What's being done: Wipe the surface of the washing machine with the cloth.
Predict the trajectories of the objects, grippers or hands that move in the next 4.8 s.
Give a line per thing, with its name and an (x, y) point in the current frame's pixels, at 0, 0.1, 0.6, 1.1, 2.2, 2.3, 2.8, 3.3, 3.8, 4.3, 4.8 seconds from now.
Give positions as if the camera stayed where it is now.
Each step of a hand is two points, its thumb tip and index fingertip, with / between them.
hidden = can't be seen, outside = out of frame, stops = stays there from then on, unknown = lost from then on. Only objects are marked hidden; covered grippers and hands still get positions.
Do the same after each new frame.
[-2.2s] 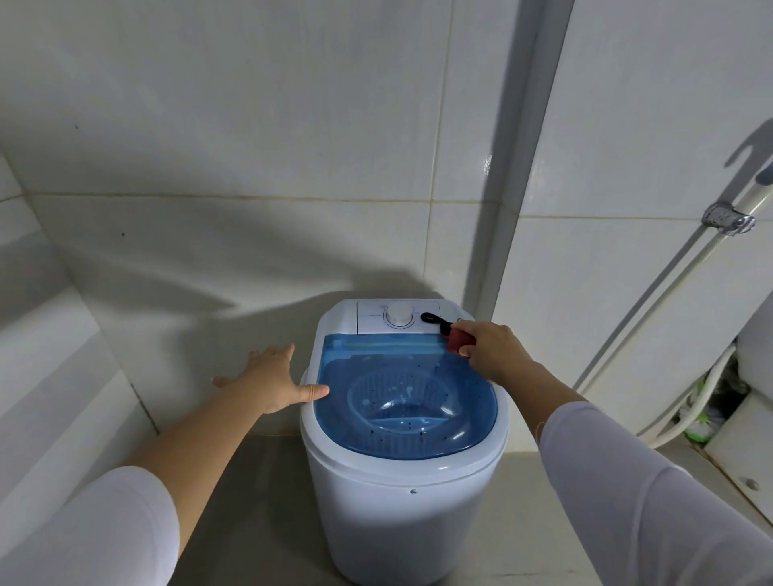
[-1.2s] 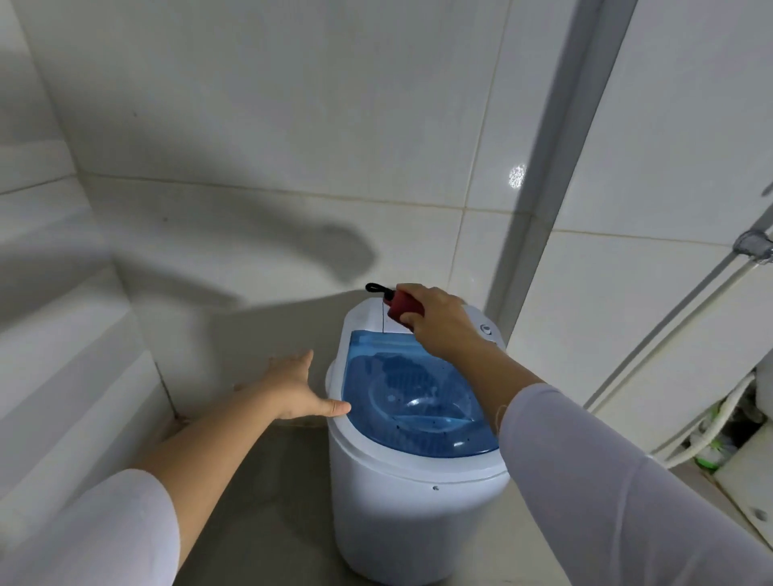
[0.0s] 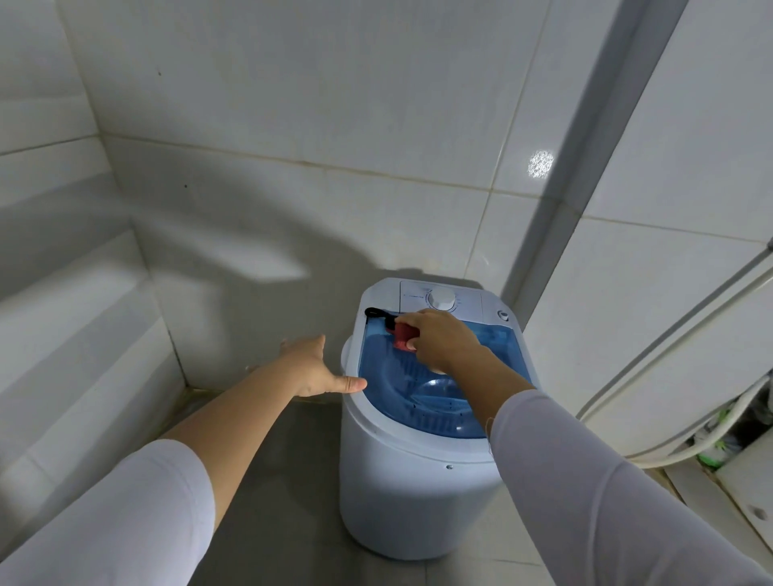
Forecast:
red cloth with black trim: (405, 335) (412, 334) (459, 337) (497, 343) (392, 317) (372, 328) (362, 355) (397, 357) (440, 361) (503, 371) (532, 378)
right hand: (411, 340)/(395, 316) (420, 340)/(403, 317) (462, 344)/(449, 322) (499, 349)/(487, 327) (397, 322)/(385, 292) (378, 332)/(366, 302) (370, 367)/(348, 332) (403, 366)/(380, 333) (443, 372)/(424, 335) (505, 379)/(489, 348) (535, 383)/(522, 355)

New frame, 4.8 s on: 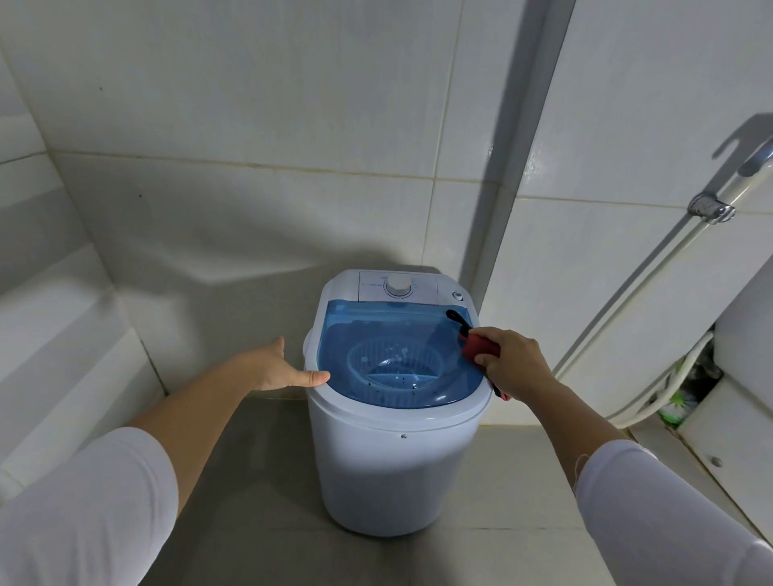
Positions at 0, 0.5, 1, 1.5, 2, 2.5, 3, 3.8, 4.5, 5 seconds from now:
red cloth with black trim: (479, 349) (385, 327) (312, 360) (352, 359) (431, 362) (478, 371) (364, 355) (387, 390) (468, 383) (516, 389)
left hand: (331, 377)/(281, 337) (327, 312)/(277, 295) (329, 317)/(282, 298) (328, 317)/(279, 295) (328, 317)/(279, 295) (327, 316)/(282, 297) (337, 323)/(288, 300) stops
right hand: (481, 353)/(470, 329) (387, 333)/(369, 307) (314, 365)/(299, 336) (355, 372)/(340, 337) (433, 372)/(419, 339) (480, 382)/(469, 356) (368, 366)/(353, 326) (380, 397)/(370, 358) (462, 392)/(449, 359) (515, 384)/(503, 358)

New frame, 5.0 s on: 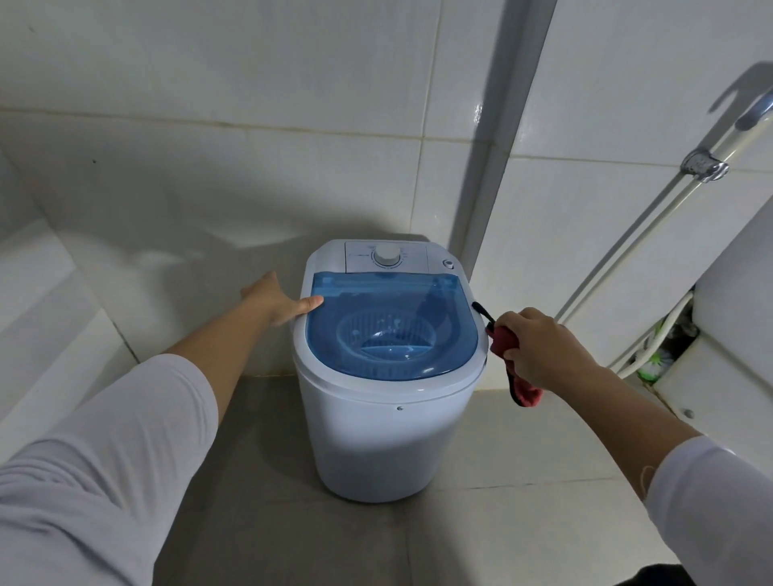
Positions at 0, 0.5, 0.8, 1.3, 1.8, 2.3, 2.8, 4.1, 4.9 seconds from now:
red cloth with black trim: (511, 356) (439, 297) (417, 311) (423, 332) (395, 330) (399, 333) (370, 332) (390, 335) (406, 310)
left hand: (324, 297)/(270, 273) (324, 297)/(272, 272) (325, 296)/(271, 272) (324, 297)/(272, 273) (325, 297)/(272, 273) (324, 297)/(273, 276) (324, 296)/(276, 274) (323, 300)/(275, 271) (322, 293)/(288, 266)
right hand: (510, 351)/(497, 326) (438, 287)/(438, 257) (429, 305)/(417, 284) (413, 341)/(403, 316) (395, 334)/(376, 311) (409, 333)/(392, 340) (388, 333)/(354, 319) (397, 332)/(371, 331) (398, 286)/(403, 277)

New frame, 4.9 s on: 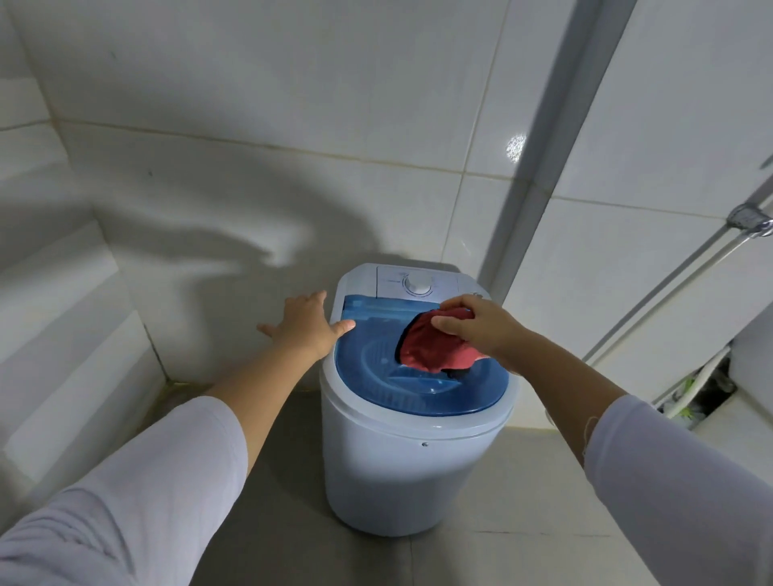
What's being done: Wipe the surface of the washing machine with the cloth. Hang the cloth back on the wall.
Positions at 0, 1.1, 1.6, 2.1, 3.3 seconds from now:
red cloth with black trim: (437, 342) (355, 210) (265, 216) (99, 13) outside
left hand: (353, 316)/(321, 287) (336, 142)/(322, 154) (255, 181)/(257, 177) outside outside
right hand: (432, 318)/(437, 309) (378, 134)/(370, 149) (251, 141)/(244, 158) outside outside

